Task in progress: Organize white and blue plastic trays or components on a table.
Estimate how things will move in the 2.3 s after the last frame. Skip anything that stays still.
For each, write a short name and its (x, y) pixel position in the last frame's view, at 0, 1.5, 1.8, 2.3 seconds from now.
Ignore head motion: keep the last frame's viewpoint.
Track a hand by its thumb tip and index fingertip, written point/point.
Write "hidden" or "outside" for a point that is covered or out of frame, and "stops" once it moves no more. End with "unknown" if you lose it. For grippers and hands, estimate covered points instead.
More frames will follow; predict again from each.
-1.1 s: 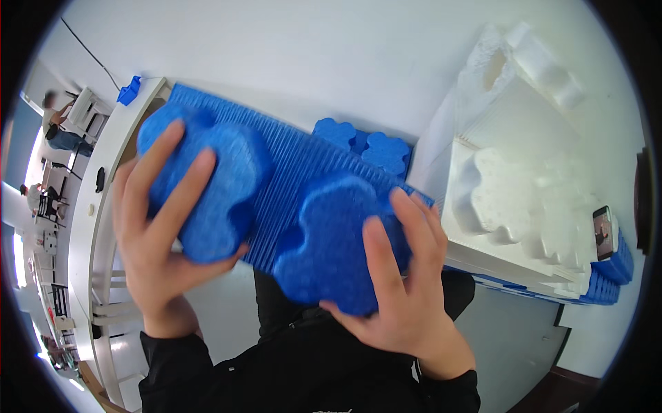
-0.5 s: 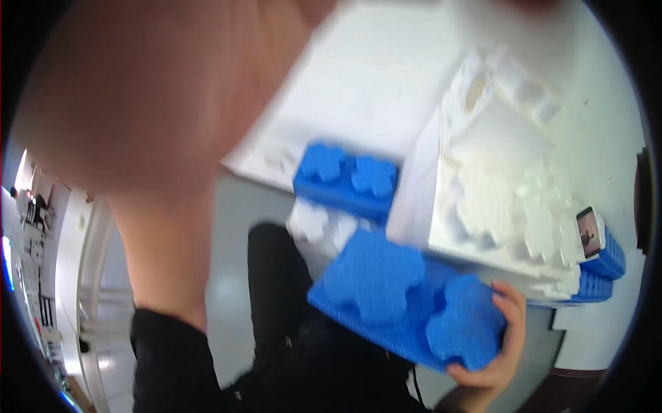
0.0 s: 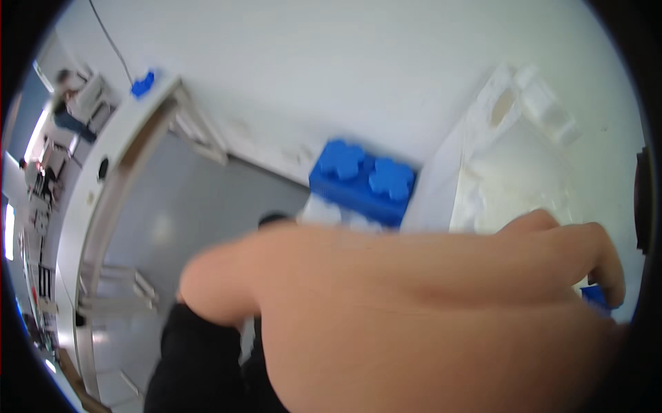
large blue foam block with two flower-shaped studs: hidden (421, 317) (414, 302) (424, 310)
left hand: (500, 328)/(528, 334) (168, 352)/(157, 209) (75, 282)/(54, 131) outside
right hand: (456, 359)/(495, 307) (443, 386)/(493, 321) (442, 377)/(492, 313) (453, 380)/(494, 325)

